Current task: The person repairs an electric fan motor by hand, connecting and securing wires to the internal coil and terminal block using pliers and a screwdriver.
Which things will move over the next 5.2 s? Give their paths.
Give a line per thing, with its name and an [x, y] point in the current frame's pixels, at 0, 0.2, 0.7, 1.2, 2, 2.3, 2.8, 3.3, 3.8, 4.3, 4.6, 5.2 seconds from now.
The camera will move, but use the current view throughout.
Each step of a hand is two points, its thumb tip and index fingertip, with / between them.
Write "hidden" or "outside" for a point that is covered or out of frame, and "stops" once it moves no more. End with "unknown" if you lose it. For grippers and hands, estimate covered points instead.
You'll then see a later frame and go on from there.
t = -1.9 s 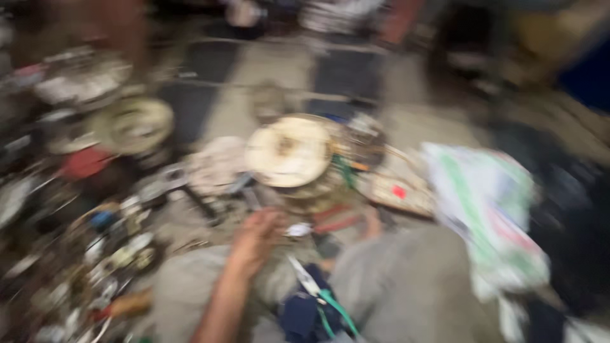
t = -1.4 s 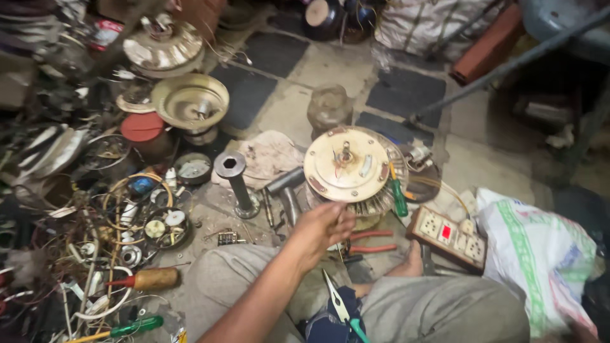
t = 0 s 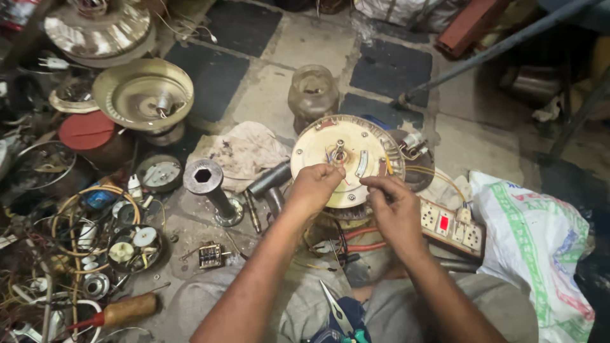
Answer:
thin motor lead wires: [335, 164] [345, 168] [340, 170] [345, 172] [349, 176] [348, 175] [347, 176] [345, 174] [350, 174] [338, 178] [340, 177] [340, 168]
left hand: [342, 171]/[340, 180] [345, 168]/[349, 179] [343, 171]/[350, 175] [347, 173]/[352, 179] [349, 170]/[355, 175] [348, 172]/[354, 177] [348, 175]/[354, 180] [343, 177]/[350, 184] [343, 167]/[344, 174] [339, 165]/[341, 168] [338, 167]/[336, 180] [342, 174]/[343, 179]
right hand: [372, 189]/[364, 179] [354, 193]/[357, 180] [356, 191]/[360, 179] [355, 185]/[360, 182] [359, 191]/[364, 175] [360, 191]/[364, 176] [353, 186]/[355, 185] [352, 182]/[356, 188] [345, 189]/[352, 187] [342, 197]/[347, 196] [344, 196]/[349, 196] [351, 171]/[345, 171]

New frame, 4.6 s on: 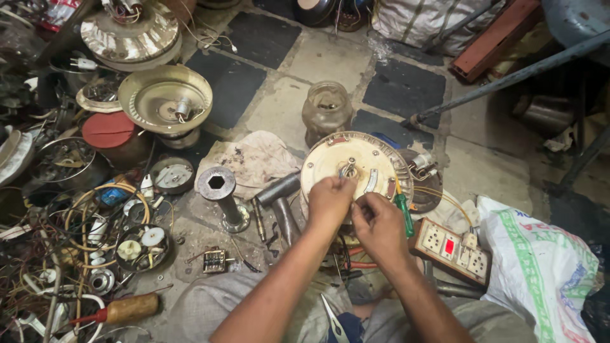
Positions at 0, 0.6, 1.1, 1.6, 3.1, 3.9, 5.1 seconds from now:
thin motor lead wires: [352, 188] [353, 179] [347, 177] [351, 176] [354, 178] [338, 201] [356, 182]
left hand: [349, 178]/[347, 190] [353, 185]/[354, 190] [348, 190]/[346, 194] [352, 188]/[349, 191] [352, 193]/[349, 191] [298, 182]/[343, 176] [338, 188]/[338, 182]
right hand: [355, 206]/[359, 206] [362, 182]/[357, 182] [349, 173]/[348, 177] [358, 170]/[354, 178] [369, 182]/[364, 183] [337, 210]/[339, 199] [372, 180]/[372, 182]

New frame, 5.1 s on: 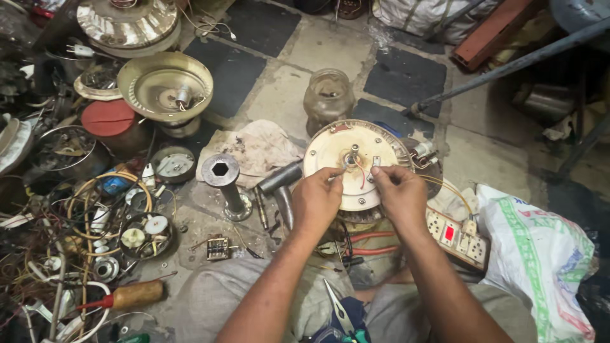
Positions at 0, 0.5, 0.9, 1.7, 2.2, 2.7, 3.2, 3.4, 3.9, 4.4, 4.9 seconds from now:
thin motor lead wires: [358, 171] [354, 173] [358, 173] [353, 171] [357, 159] [362, 157] [366, 158] [366, 158] [361, 162] [362, 160] [361, 166]
left hand: [340, 178]/[341, 172] [338, 176]/[338, 172] [349, 184]/[351, 178] [344, 159]/[339, 154] [350, 164]/[351, 152] [351, 170]/[357, 155] [349, 169]/[359, 154] [351, 173]/[360, 155] [360, 164]/[357, 158] [359, 167]/[358, 156] [355, 168]/[350, 163]
right hand: [375, 169]/[375, 172] [367, 175]/[365, 177] [380, 164]/[380, 165] [369, 178]/[367, 183] [376, 157]/[378, 144] [369, 153]/[367, 154] [379, 157]/[377, 152] [378, 159]/[374, 153] [368, 165]/[370, 158] [372, 161]/[369, 152] [374, 167]/[379, 160]

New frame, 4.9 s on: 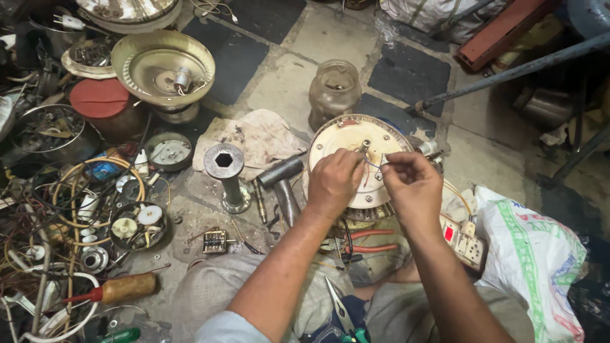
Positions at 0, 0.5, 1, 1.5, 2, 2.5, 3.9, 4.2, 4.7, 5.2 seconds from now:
left hand: [365, 165]/[360, 160] [364, 165]/[360, 162] [364, 164]/[358, 163] [362, 161]/[357, 157] [364, 161]/[365, 160] [362, 160]/[364, 156] [359, 168]/[351, 158] [362, 165]/[352, 156] [372, 160]/[372, 152] [315, 142]/[342, 134]
right hand: [384, 165]/[389, 158] [381, 180]/[382, 176] [382, 170]/[385, 167] [380, 181]/[376, 168] [384, 179]/[374, 166] [380, 173]/[377, 162] [383, 175]/[393, 156] [387, 156]/[397, 141] [382, 153]/[383, 145] [376, 168]/[380, 158]

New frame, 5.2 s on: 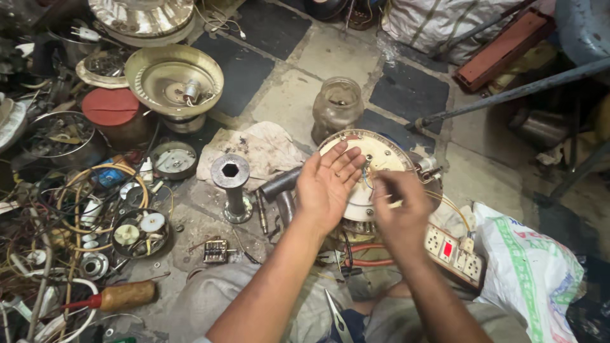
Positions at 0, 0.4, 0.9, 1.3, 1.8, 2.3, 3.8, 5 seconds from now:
thin motor lead wires: [367, 175] [375, 174] [383, 173] [381, 171] [372, 178] [370, 178] [370, 178] [364, 177]
left hand: [318, 155]/[343, 148] [332, 158]/[365, 145] [373, 178]/[376, 169] [374, 178]/[378, 169] [373, 179]/[371, 163] [364, 183]/[362, 174] [362, 185]/[356, 170] [368, 185]/[368, 186]
right hand: [376, 181]/[380, 172] [363, 186]/[366, 179] [400, 170]/[398, 165] [393, 172]/[389, 169] [380, 180]/[382, 179] [380, 183]/[381, 182] [391, 175]/[392, 177] [370, 171]/[372, 173]

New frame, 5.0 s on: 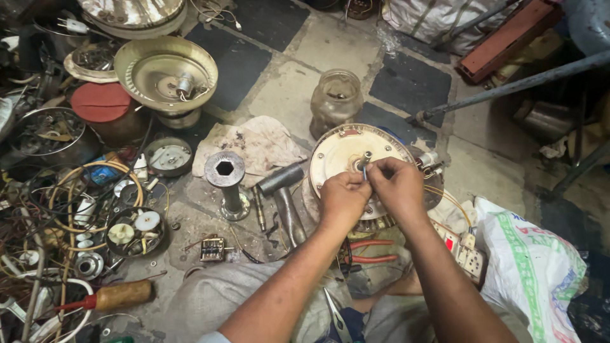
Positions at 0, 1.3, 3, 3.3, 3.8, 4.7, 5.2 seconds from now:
silver capacitor with bracket and leads: [185, 84] [185, 84] [185, 84] [184, 80] [184, 46] [389, 214] [405, 240]
thin motor lead wires: [365, 172] [364, 168] [379, 178] stops
left hand: [370, 181]/[369, 182] [369, 184]/[365, 180] [167, 91]/[156, 71] [180, 88]/[174, 65] [180, 51]/[179, 46] [370, 201]/[382, 193] [393, 226]/[392, 220]

